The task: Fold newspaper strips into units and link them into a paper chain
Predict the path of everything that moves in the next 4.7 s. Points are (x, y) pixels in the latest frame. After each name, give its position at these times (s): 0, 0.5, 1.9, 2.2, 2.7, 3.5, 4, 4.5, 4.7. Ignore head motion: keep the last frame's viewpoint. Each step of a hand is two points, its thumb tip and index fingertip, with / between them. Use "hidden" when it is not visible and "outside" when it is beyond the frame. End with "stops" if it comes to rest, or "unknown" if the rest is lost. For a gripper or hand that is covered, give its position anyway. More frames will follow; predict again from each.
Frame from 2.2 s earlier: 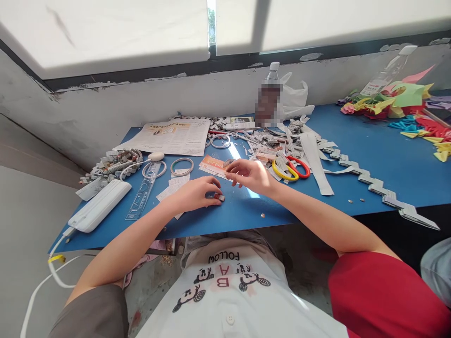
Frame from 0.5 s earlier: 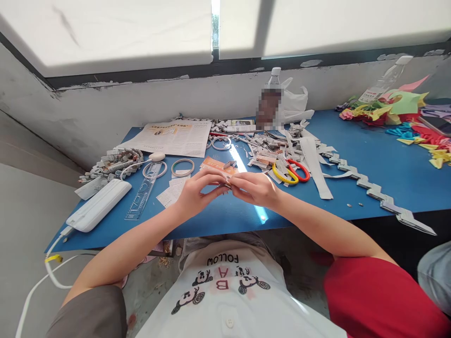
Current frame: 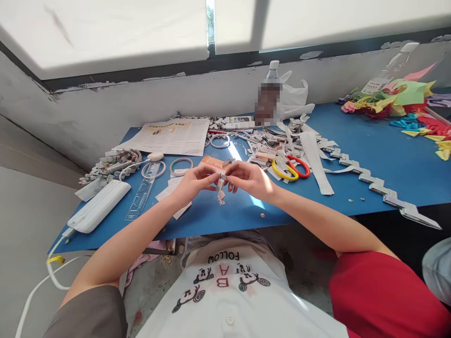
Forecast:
short zigzag newspaper chain: (221, 189) (222, 190) (226, 193) (225, 195) (224, 195) (225, 178) (226, 177) (224, 178) (223, 183)
left hand: (221, 176)/(217, 178) (222, 178)/(219, 180) (226, 188)/(222, 183) (225, 183)/(222, 178) (224, 180)/(221, 178) (219, 183)/(225, 178) (219, 186)/(227, 180) (225, 185)/(224, 179) (225, 182)/(221, 181)

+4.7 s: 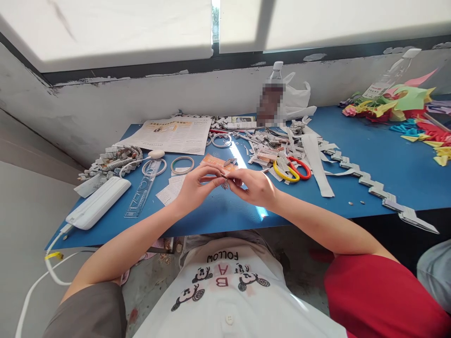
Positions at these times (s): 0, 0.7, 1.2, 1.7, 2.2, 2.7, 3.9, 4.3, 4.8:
short zigzag newspaper chain: (225, 182) (224, 193) (220, 192) (226, 190) (228, 192) (223, 191) (221, 192) (225, 193) (221, 191)
right hand: (229, 182)/(223, 180) (227, 184)/(225, 183) (232, 190)/(224, 188) (226, 181)/(230, 183) (229, 186)/(238, 185) (224, 182)/(231, 184) (229, 180)/(222, 177) stops

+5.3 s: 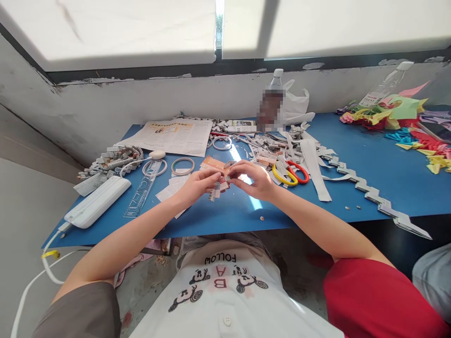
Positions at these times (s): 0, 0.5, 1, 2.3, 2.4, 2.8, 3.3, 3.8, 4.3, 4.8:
short zigzag newspaper chain: (219, 188) (220, 193) (219, 198) (223, 185) (224, 183) (222, 186) (218, 199) stops
newspaper strip: hidden hidden hidden hidden hidden hidden (177, 195) (177, 197) (181, 187) (183, 171)
left hand: (225, 175)/(227, 176) (230, 187)/(227, 194) (229, 195)/(223, 203) (230, 188)/(225, 184) (229, 187)/(224, 184) (229, 184)/(225, 186) (191, 155)/(192, 157) (180, 204)/(181, 197) (183, 193)/(180, 190) (195, 175)/(193, 175)
right hand: (231, 182)/(227, 178) (224, 181)/(228, 185) (224, 187)/(228, 190) (226, 172)/(229, 181) (228, 166)/(230, 180) (223, 180)/(232, 184) (225, 184)/(226, 184) (234, 166)/(233, 170) (238, 164)/(234, 164) (231, 167)/(228, 169)

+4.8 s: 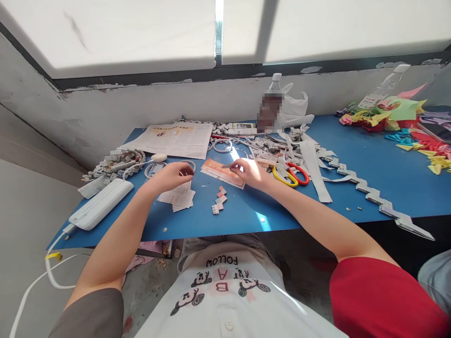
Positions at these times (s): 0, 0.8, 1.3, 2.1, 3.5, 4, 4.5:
newspaper strip: (185, 174) (216, 175) (218, 181) (220, 175) (226, 175) (220, 181) (220, 181)
left hand: (196, 177)/(195, 177) (214, 179)/(218, 175) (223, 185)/(221, 182) (219, 179)/(221, 183) (216, 181)/(219, 179) (211, 178)/(211, 182) (211, 182)/(215, 187)
right hand: (232, 169)/(228, 171) (224, 186)/(225, 181) (223, 189)/(219, 185) (222, 183)/(214, 179) (228, 171)/(227, 173) (228, 176)/(227, 178) (226, 182)/(223, 183)

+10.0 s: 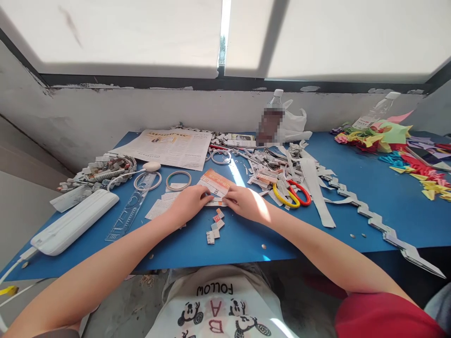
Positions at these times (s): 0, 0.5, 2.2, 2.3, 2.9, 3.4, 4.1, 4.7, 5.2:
newspaper strip: (217, 202) (218, 202) (219, 201) (219, 201) (218, 202) (219, 200) (219, 197) (219, 211) (220, 212)
left hand: (213, 196)/(208, 202) (212, 198)/(212, 200) (201, 205)/(209, 210) (200, 206)/(208, 211) (216, 202)/(216, 202) (216, 200)/(218, 203) (217, 200)/(213, 202) (220, 210)/(219, 217) (222, 212)/(221, 221)
right hand: (225, 201)/(226, 205) (225, 200)/(226, 198) (232, 202)/(229, 206) (233, 203)/(231, 208) (223, 202)/(222, 201) (220, 200)/(220, 204) (227, 195)/(227, 197) (230, 213)/(223, 214) (219, 217)/(220, 212)

